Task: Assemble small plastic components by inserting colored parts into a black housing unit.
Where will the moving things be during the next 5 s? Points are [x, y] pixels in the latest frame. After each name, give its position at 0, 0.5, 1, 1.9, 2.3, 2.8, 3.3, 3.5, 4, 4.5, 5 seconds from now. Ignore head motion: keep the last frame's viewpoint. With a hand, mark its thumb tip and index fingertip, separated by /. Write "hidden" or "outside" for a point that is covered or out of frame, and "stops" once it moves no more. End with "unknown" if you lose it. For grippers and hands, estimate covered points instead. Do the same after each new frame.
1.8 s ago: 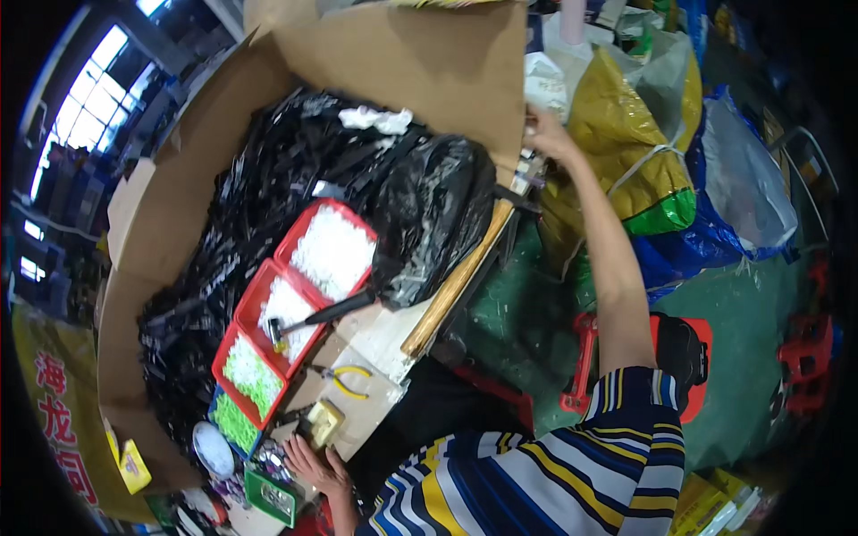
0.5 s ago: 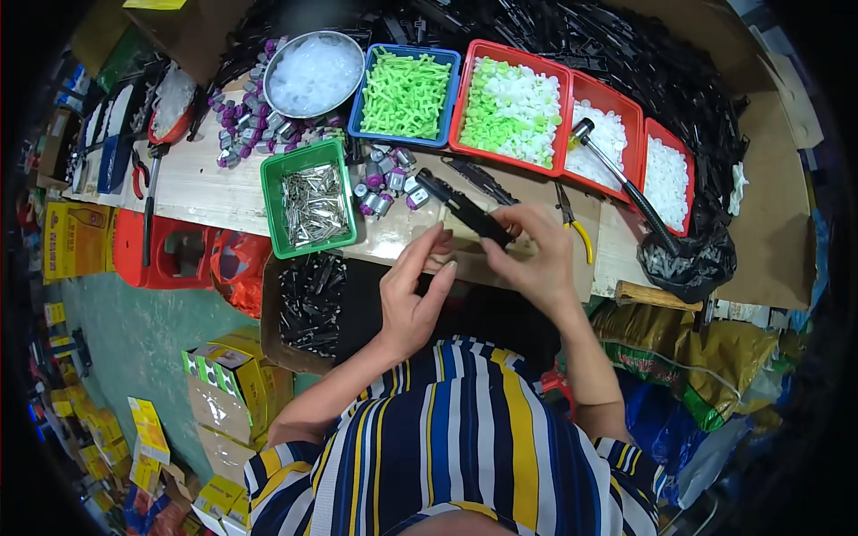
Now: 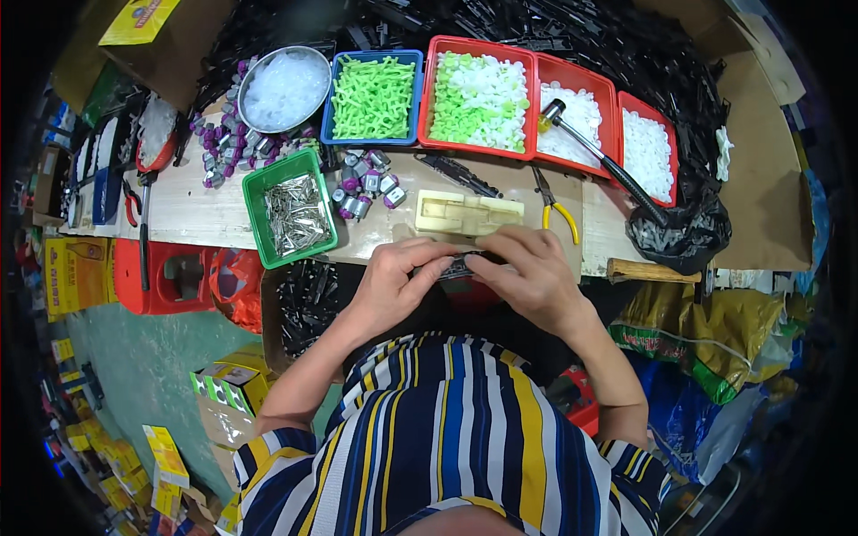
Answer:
black plastic housing: [461, 264] [465, 211] stops
small silver motor with purple cap: hidden hidden hidden hidden hidden hidden [395, 195] [398, 197] [438, 209] stops
left hand: [445, 260]/[452, 245] [431, 256]/[430, 231] [460, 250]/[463, 213] [304, 212]/[299, 195] [302, 211]/[299, 205] [309, 208]/[304, 191] [397, 206]/[399, 183] [399, 204]/[404, 193] [417, 241]/[408, 211] [442, 245]/[443, 212] [426, 251]/[424, 211]
right hand: [489, 275]/[473, 259] [489, 226]/[488, 217] [493, 233]/[487, 219] [395, 94]/[397, 93] [387, 114]/[389, 102] [384, 196]/[378, 166] [407, 214]/[375, 180] [419, 220]/[400, 186] [451, 222]/[447, 199] [454, 222]/[448, 202] [470, 137]/[470, 128]

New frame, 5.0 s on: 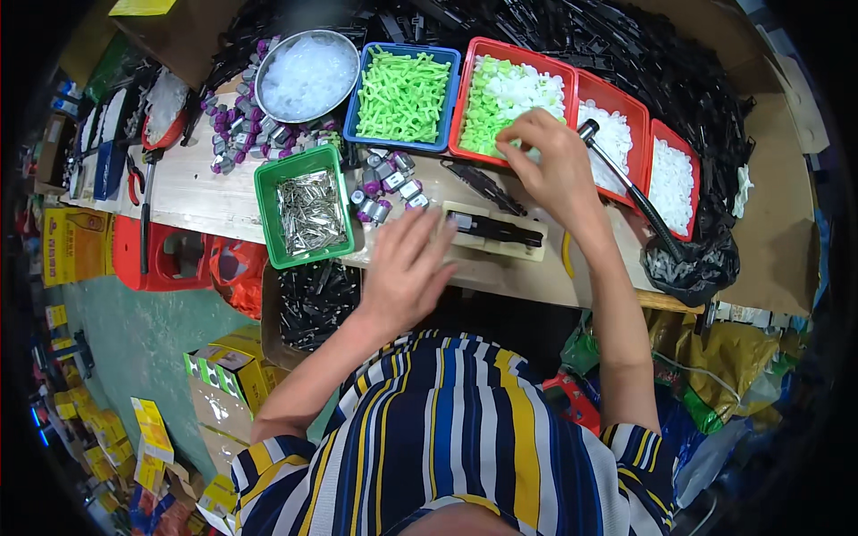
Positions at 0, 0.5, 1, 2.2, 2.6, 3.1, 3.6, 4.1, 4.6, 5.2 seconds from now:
small green gear: hidden hidden [477, 167] [457, 233] [470, 244] [468, 252] [485, 227] stops
thin metal axle pin: hidden hidden [345, 211] [454, 236] [468, 247] [468, 249] [485, 227] stops
left hand: [443, 262]/[447, 223] [320, 215]/[315, 205] [341, 216]/[338, 209] [451, 244]/[445, 245] [469, 258]/[460, 251] [468, 268]/[467, 234] [463, 261]/[466, 226] [474, 269]/[483, 238] [479, 265]/[481, 232] [446, 255]/[450, 225]
right hand: [501, 149]/[502, 141] [490, 123]/[493, 120] [485, 161]/[483, 162] [466, 233]/[469, 224] [477, 248]/[480, 236] [476, 254]/[479, 245] [494, 233]/[496, 222] [491, 231]/[494, 219] [494, 228]/[495, 217] [595, 180]/[596, 177]

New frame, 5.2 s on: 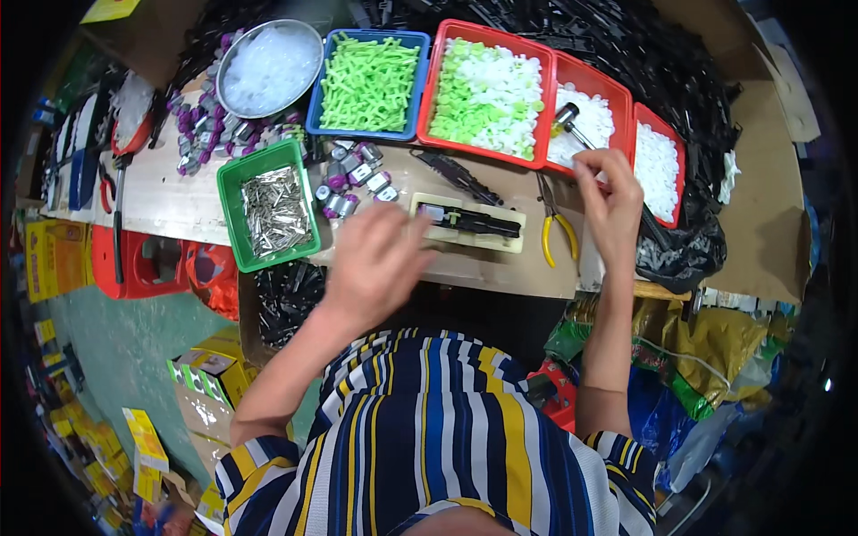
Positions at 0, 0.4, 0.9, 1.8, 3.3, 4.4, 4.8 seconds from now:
left hand: [419, 249]/[422, 217] [279, 210]/[275, 198] [274, 202]/[273, 191] [401, 227]/[403, 195] [439, 236]/[447, 197] [522, 295]/[551, 257] [456, 259]/[478, 229]
right hand: [577, 166]/[578, 163] [578, 155]/[576, 148] [592, 155]/[596, 156] [575, 146]/[576, 147] [669, 282]/[661, 274] [517, 193]/[515, 192] [543, 287]/[539, 286]

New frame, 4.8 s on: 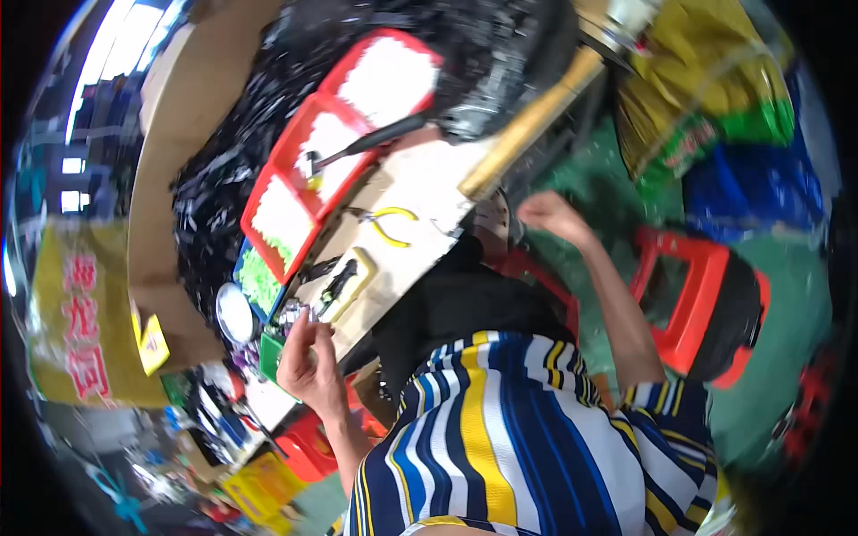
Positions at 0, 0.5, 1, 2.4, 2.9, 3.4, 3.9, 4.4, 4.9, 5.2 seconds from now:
thin metal axle pin: hidden [310, 302] [303, 297] [307, 291] [313, 301] [315, 290] [319, 301] [332, 295] stops
small white gear: hidden hidden hidden [298, 291] [311, 298] [316, 294] [319, 304] [331, 296] stops
left hand: [317, 329]/[302, 310] [325, 311]/[307, 297] [323, 303]/[305, 290] [327, 293]/[309, 276] [327, 298]/[308, 268] [331, 304]/[312, 277] [346, 303]/[325, 286] [362, 312]/[340, 302] [363, 313]/[348, 297] [363, 311]/[350, 296]
right hand: [518, 218]/[519, 219] [343, 178]/[341, 171] [322, 192]/[325, 186] [326, 278]/[318, 279] [327, 287]/[331, 283] [338, 286]/[336, 281] [343, 291]/[336, 288] [354, 284]/[344, 282] stops

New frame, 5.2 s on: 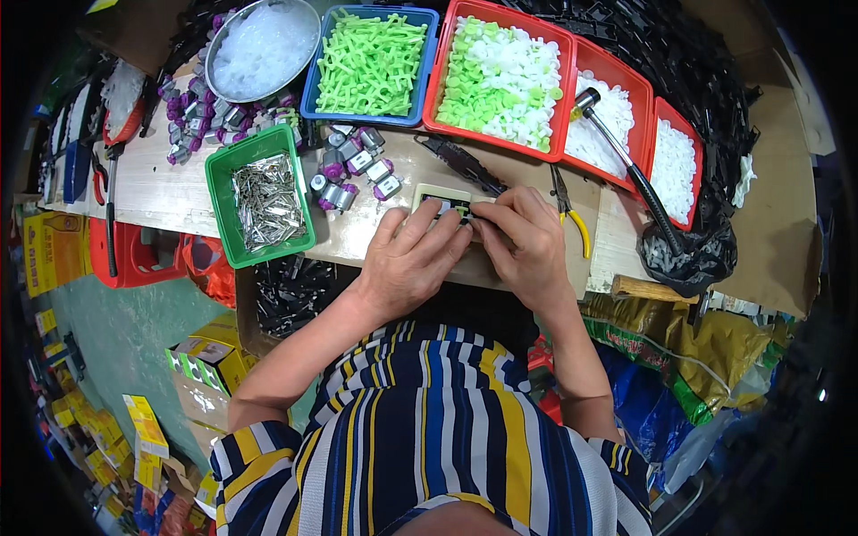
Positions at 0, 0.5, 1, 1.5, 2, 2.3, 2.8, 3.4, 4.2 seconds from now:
small white gear: hidden hidden hidden [620, 189] [488, 202] [456, 216] [458, 218] [457, 223] [461, 232]
left hand: [448, 250]/[464, 228] [443, 247]/[457, 229] [271, 190]/[267, 178] [262, 192]/[261, 184] [311, 209]/[309, 207] [426, 240]/[426, 237] [437, 244]/[440, 239] [442, 244]/[444, 241] [445, 253]/[441, 234]
right hand: [482, 224]/[483, 212] [529, 207]/[529, 188] [653, 177]/[655, 178] [626, 192]/[627, 181] [492, 214]/[497, 198] [460, 230]/[465, 213] [462, 233]/[467, 219] [460, 237]/[466, 224] [470, 247]/[476, 241]

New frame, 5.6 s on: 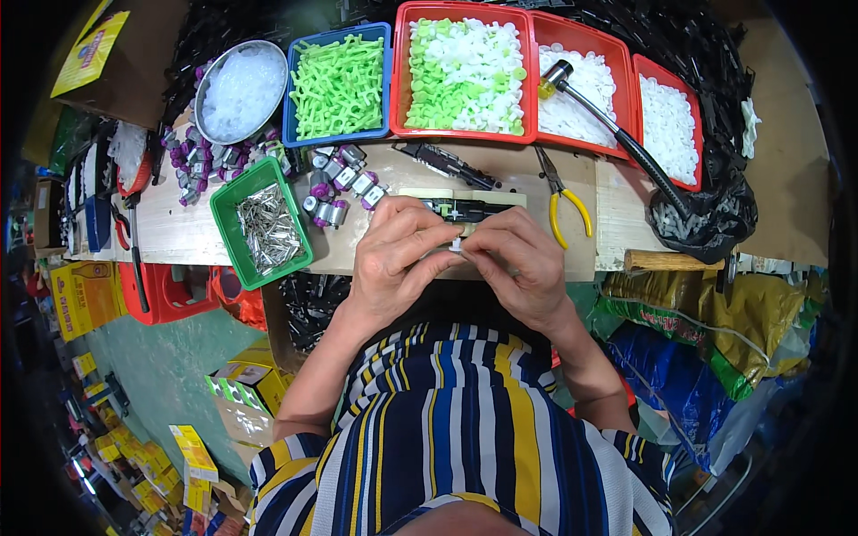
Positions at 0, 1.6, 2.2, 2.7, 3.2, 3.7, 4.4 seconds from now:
small white gear: [457, 245] [454, 212] [461, 211] stops
gray plastic tube: hidden hidden hidden hidden [691, 216] [676, 185] [467, 167]
left hand: [454, 260]/[458, 223] [443, 242]/[451, 224] [454, 241]/[460, 218] [353, 144]/[350, 126] [345, 90]/[345, 82] [252, 100]/[251, 90] [383, 152]/[377, 127]
right hand: [472, 248]/[471, 239] [473, 232]/[468, 215] [665, 218]/[669, 208] [670, 213]/[679, 205] [692, 220]/[694, 213] [677, 192]/[680, 178] [483, 185]/[482, 159]

